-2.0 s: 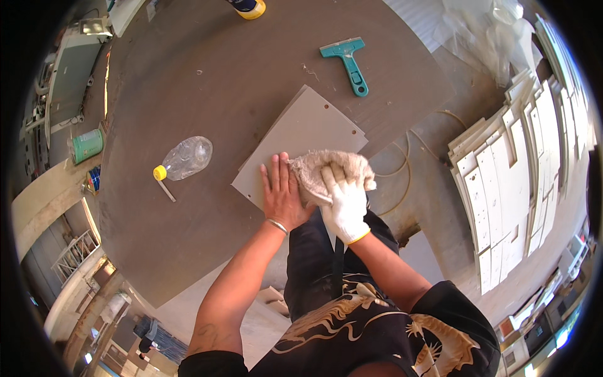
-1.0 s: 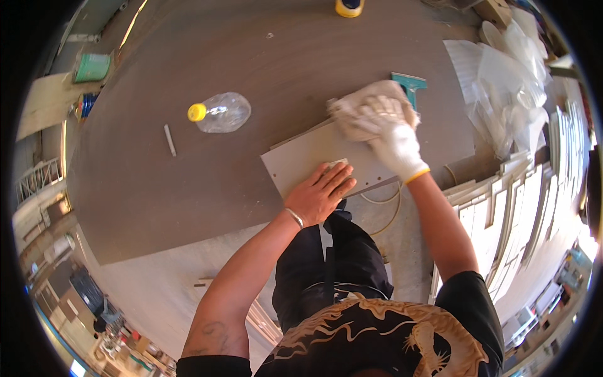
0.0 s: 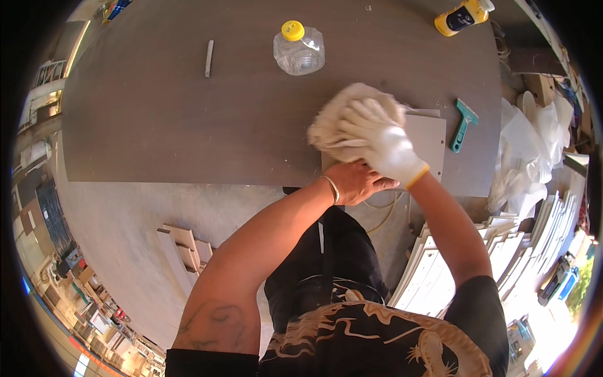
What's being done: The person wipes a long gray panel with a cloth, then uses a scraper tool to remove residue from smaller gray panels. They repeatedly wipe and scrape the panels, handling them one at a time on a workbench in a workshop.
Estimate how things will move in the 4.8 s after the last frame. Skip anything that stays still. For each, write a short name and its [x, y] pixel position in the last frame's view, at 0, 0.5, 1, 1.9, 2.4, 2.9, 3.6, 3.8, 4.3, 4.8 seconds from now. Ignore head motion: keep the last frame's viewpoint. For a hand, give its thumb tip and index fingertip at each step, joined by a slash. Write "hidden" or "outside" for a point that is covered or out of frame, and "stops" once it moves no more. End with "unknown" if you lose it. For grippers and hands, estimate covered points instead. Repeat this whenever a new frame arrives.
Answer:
beige wiping cloth: [352, 121] [427, 121] [418, 170] [335, 177] [316, 160] [324, 186] [305, 196] [271, 218] [340, 243] [346, 241]
left hand: [376, 189]/[395, 175] [368, 186]/[392, 176] [369, 174]/[391, 157] [381, 144]/[406, 134] [377, 139]/[405, 131] [375, 141]/[404, 132] [374, 142]/[405, 136] [375, 141]/[404, 136] [367, 202]/[389, 176] [371, 194]/[390, 176]
right hand: [345, 144]/[332, 130] [415, 142]/[410, 122] [402, 187]/[410, 168] [308, 192]/[324, 174] [295, 173]/[309, 149] [309, 211]/[318, 188] [295, 213]/[305, 196] [276, 227]/[278, 216] [354, 252]/[338, 235] [361, 250]/[347, 234]

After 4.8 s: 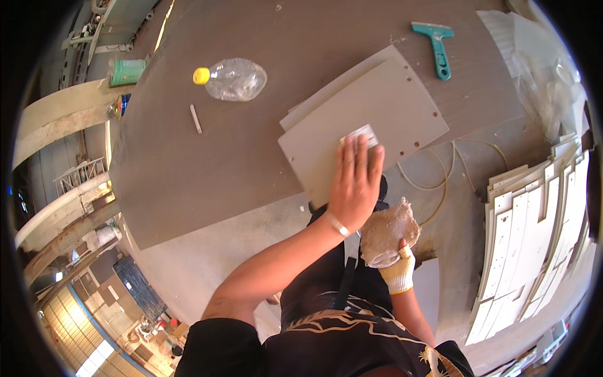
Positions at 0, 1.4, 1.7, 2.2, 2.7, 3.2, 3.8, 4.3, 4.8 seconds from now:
beige wiping cloth: [388, 234] [341, 83] [328, 96] [315, 108] [423, 73] [317, 169] [308, 159] [367, 142] [408, 99]
small gray panel with label: [363, 127] [358, 111] [361, 110] [366, 114] [361, 114] [363, 108] [363, 111] [360, 113] [359, 116]
left hand: [370, 172]/[376, 143] [368, 167]/[364, 131] [372, 170]/[370, 141] [376, 169]/[390, 143] [351, 123]/[344, 93] [339, 106]/[327, 84] [334, 107]/[323, 80] [330, 105]/[319, 81] [327, 106]/[311, 84]
right hand: [405, 240]/[390, 226] [342, 92]/[334, 77] [345, 101]/[332, 80] [315, 137]/[305, 136] [417, 112]/[409, 98] [311, 192]/[299, 164] [300, 183]/[291, 153] [360, 164]/[346, 132] [387, 128]/[382, 98]

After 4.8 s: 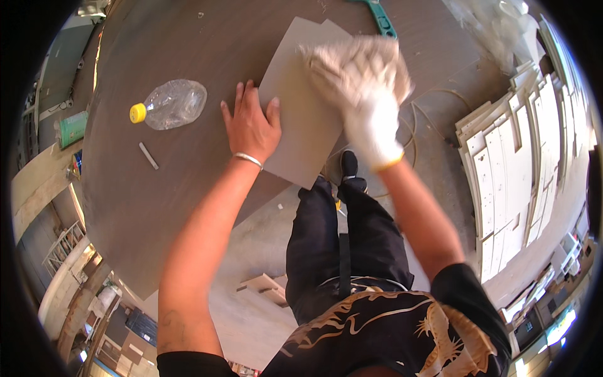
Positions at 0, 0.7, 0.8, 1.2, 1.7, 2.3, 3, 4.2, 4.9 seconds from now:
beige wiping cloth: [358, 71] [337, 33] [300, 27] [293, 200] [323, 251] [372, 229] [353, 205] [291, 278] [270, 287]
small gray panel with label: [311, 102] [312, 106] [311, 104] [317, 98] [313, 104] [305, 100] [349, 146] [309, 298] [313, 315]
left hand: [275, 101]/[252, 84] [275, 102]/[254, 86] [276, 102]/[255, 88] [279, 98]/[261, 83] [276, 95]/[260, 79] [341, 144]/[321, 116] [342, 231]/[316, 210] [316, 298]/[320, 295] [323, 318]/[325, 316]
right hand: [343, 106]/[331, 77] [328, 52]/[323, 28] [305, 47]/[294, 25] [296, 216]/[280, 196] [329, 260]/[319, 240] [386, 238]/[376, 224] [373, 209]/[364, 199] [282, 281]/[286, 272] [261, 289]/[265, 283]

